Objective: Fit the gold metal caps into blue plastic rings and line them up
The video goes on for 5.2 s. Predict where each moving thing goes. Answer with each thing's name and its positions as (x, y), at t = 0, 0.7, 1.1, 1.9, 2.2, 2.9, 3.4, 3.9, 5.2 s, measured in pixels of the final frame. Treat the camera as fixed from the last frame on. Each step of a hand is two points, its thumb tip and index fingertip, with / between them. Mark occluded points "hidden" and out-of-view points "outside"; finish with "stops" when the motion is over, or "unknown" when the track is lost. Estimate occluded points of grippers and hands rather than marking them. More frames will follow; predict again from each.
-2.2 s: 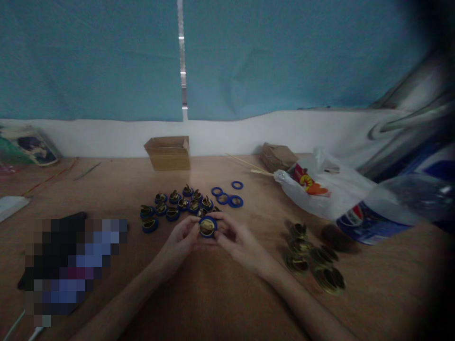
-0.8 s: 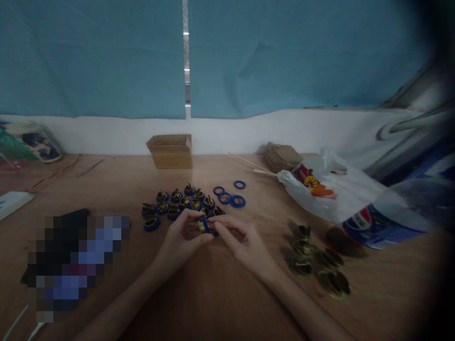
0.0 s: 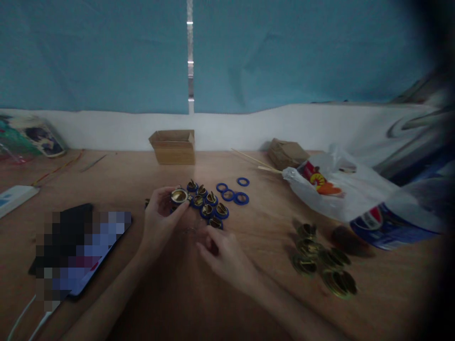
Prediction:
gold cap in blue ring: (178, 197) (183, 201) (184, 202) (196, 209) (204, 219) (208, 225) (211, 227) stops
left hand: (187, 202)/(175, 190) (191, 206)/(182, 193) (192, 207)/(183, 195) (202, 219)/(195, 200) (207, 230)/(204, 208) (211, 238)/(209, 213) (214, 240)/(211, 216) (215, 242)/(214, 218) (214, 240)/(213, 220)
right hand: (201, 244)/(200, 245) (211, 254)/(210, 256) (202, 272)/(213, 257) (214, 272)/(221, 271) (213, 235)/(221, 240) (220, 223)/(222, 226) (221, 219)/(222, 224) (224, 218)/(222, 223) (216, 233)/(220, 238)

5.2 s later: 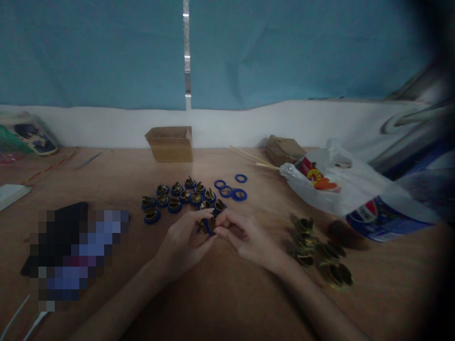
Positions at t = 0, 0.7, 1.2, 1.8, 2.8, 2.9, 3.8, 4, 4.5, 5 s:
gold cap in blue ring: (208, 225) (208, 228) (209, 226) (209, 226) (211, 228) (210, 228) (208, 221) (214, 224) (192, 210) (183, 213)
left hand: (213, 236)/(212, 215) (213, 237)/(215, 219) (212, 235)/(213, 219) (208, 240)/(206, 231) (204, 240)/(206, 231) (205, 239)/(207, 231) (210, 234)/(205, 215) (215, 237)/(210, 211) (196, 219)/(191, 208) (186, 220)/(183, 210)
right hand: (215, 228)/(219, 234) (216, 230)/(222, 237) (218, 229)/(221, 234) (219, 233)/(213, 235) (223, 236)/(213, 243) (221, 236)/(212, 243) (215, 226)/(217, 233) (221, 216)/(221, 231) (236, 201)/(237, 211) (232, 205)/(234, 214)

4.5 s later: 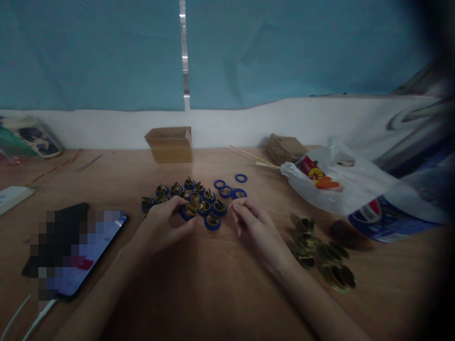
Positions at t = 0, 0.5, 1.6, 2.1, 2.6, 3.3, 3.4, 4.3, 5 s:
gold cap in blue ring: (189, 210) (181, 213) (179, 218) stops
gold cap in blue ring: (213, 222) (213, 222) (213, 222) (210, 222) (190, 208) (183, 202) (188, 204) (189, 212) (188, 213)
left hand: (193, 220)/(189, 208) (184, 220)/(181, 210) (182, 222)/(184, 213) (189, 220)/(197, 214) (196, 215)/(194, 205) (192, 204)/(187, 197) (194, 205)/(192, 200) (199, 212)/(198, 209) (192, 215)/(196, 208)
right hand: (233, 201)/(234, 211) (229, 206)/(231, 214) (222, 219)/(221, 221) (216, 220)/(214, 222) (211, 215)/(207, 216) (217, 237)/(218, 243) (218, 240)/(217, 242) (212, 245)/(210, 248) (234, 213)/(233, 218)

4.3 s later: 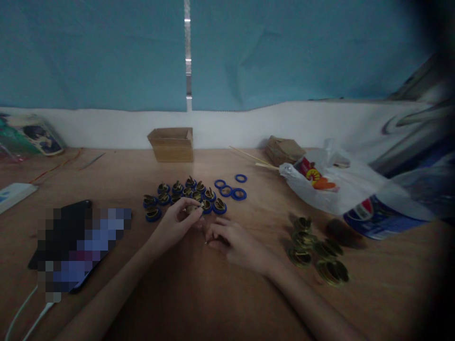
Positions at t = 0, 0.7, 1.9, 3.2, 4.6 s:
gold metal cap: (301, 257) (301, 257) (302, 256) (193, 206) (201, 215)
left hand: (202, 210)/(200, 207) (194, 213)/(198, 205) (197, 215)/(204, 212) (201, 214)/(196, 195) (210, 226)/(200, 207)
right hand: (213, 241)/(211, 244) (235, 211)/(233, 216) (304, 252)/(303, 255) (205, 236)/(209, 236) (220, 208)/(224, 218)

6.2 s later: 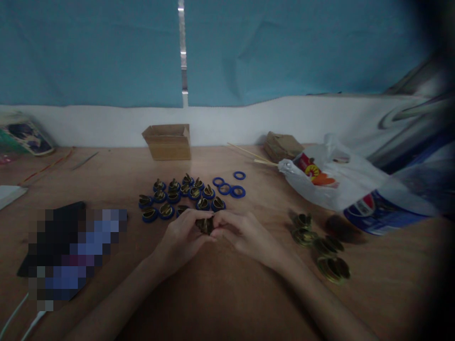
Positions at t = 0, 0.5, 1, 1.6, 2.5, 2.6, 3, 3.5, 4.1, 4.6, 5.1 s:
gold metal cap: (205, 225) (205, 227) (203, 232) (205, 233) (202, 234) (202, 234) (201, 235) (200, 235) (203, 235) (205, 235) (207, 227)
left hand: (211, 235)/(212, 216) (204, 229)/(211, 218) (208, 231)/(212, 225) (209, 233)/(213, 228) (209, 233)/(210, 228) (209, 234)/(210, 227) (207, 234)/(206, 227) (211, 235)/(209, 225) (213, 236)/(209, 228) (211, 235)/(210, 228) (212, 232)/(214, 212)
right hand: (215, 231)/(216, 233) (216, 233)/(210, 234) (215, 233)/(208, 237) (219, 235)/(208, 237) (214, 236)/(207, 241) (215, 237)/(207, 241) (217, 238)/(203, 237) (216, 238)/(203, 239) (208, 240)/(207, 227) (207, 240)/(210, 225) (218, 215)/(221, 207)

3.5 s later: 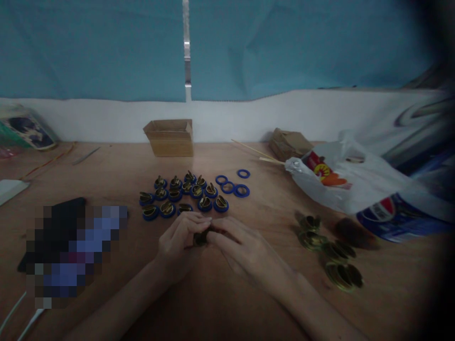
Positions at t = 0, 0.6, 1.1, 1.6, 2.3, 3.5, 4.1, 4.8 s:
gold metal cap: (201, 238) (204, 237) (207, 238) (209, 228) (200, 218) (213, 216) (214, 218) (214, 223)
blue plastic ring: (242, 189) (242, 189) (242, 189) (242, 189) (242, 186) (214, 216) (215, 220) (215, 224)
left hand: (213, 237)/(211, 228) (215, 239)/(212, 230) (213, 237)/(212, 231) (215, 233)/(217, 213) (212, 226)/(199, 212) (216, 230)/(212, 206) (208, 215)/(212, 204) (211, 217)/(218, 214)
right hand: (219, 240)/(205, 242) (210, 243)/(209, 229) (209, 242)/(212, 227) (221, 216)/(225, 207) (246, 191)/(243, 189) (219, 209)/(221, 208) (221, 209)/(218, 224) (222, 214)/(212, 218)

